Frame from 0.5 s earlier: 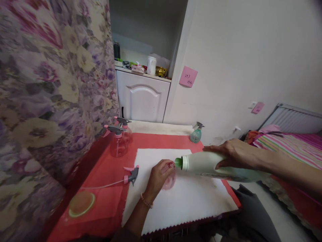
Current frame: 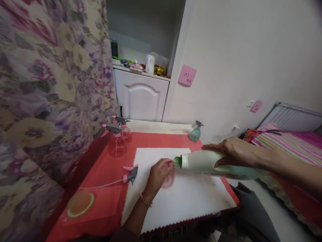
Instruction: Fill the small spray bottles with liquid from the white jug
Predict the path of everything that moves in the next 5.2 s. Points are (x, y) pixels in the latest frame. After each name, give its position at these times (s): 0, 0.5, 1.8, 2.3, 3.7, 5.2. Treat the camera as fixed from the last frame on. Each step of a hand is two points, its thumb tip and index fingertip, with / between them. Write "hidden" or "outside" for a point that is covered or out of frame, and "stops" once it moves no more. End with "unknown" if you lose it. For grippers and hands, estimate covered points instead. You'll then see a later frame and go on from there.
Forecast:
white jug with green spout: (220, 164) (220, 164) (222, 166) (219, 171) (191, 145) (191, 145)
clear pink bottle body: (168, 176) (168, 176) (168, 176) (168, 175) (176, 180) (178, 183)
grey and pink spray head with tube: (131, 175) (131, 175) (131, 175) (131, 175) (131, 175) (143, 164)
left hand: (173, 166)/(173, 163) (173, 166)/(173, 163) (173, 166)/(174, 163) (172, 165)/(173, 161) (178, 189)/(171, 168) (139, 172)/(139, 169)
right hand: (215, 163)/(203, 150) (216, 162)/(204, 150) (216, 164)/(205, 149) (217, 162)/(209, 147) (194, 187)/(191, 173) (181, 195)/(180, 170)

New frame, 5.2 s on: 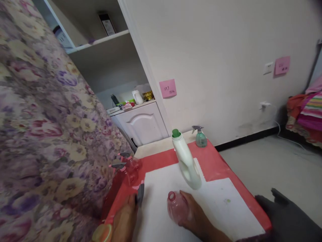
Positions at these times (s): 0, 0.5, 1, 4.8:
grey and pink spray head with tube: (139, 195) (122, 194) (153, 188) (172, 191)
left hand: (135, 204)/(139, 199) (134, 203)/(136, 198) (162, 196)/(159, 186) (178, 209)/(172, 198)
right hand: (183, 222)/(179, 191) (182, 223)/(180, 193) (181, 222)/(179, 192) (181, 204)/(174, 197)

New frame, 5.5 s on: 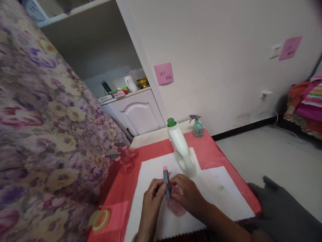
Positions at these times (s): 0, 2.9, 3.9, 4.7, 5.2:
left hand: (167, 184)/(169, 183) (168, 183)/(167, 192) (168, 184)/(167, 192) (168, 183)/(169, 191) (169, 183)/(169, 191)

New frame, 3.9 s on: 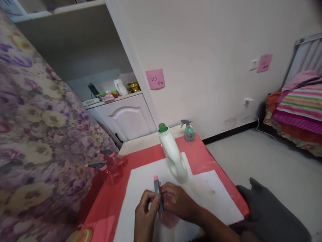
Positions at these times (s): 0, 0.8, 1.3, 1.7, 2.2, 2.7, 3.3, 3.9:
right hand: (160, 207)/(158, 200) (162, 209)/(159, 201) (160, 209)/(160, 199) (161, 209)/(160, 198) (162, 207)/(160, 200) (161, 206)/(161, 199) (161, 207)/(161, 199) (165, 219)/(162, 194)

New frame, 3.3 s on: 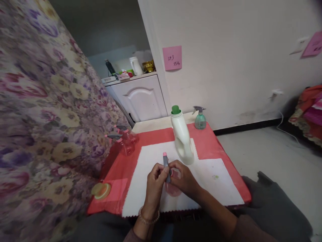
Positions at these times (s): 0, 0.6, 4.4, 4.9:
clear pink bottle body: (174, 184) (174, 183) (203, 129) (202, 128)
grey and pink spray head with tube: (167, 167) (166, 166) (202, 116) (201, 115)
right hand: (166, 177)/(167, 171) (169, 187)/(168, 167) (201, 135)/(205, 123) (201, 135)/(204, 123)

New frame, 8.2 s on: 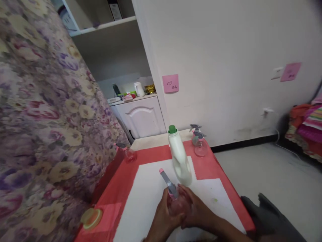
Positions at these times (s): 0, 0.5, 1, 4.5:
pink spray bottle with grey trigger: (177, 201) (180, 208) (178, 202) (181, 202)
left hand: (185, 215)/(177, 189) (172, 193)/(175, 183) (172, 191)/(171, 183) unknown
right hand: (182, 233)/(179, 187) (183, 238)/(176, 192) (181, 234)/(178, 193) (190, 238)/(174, 194)

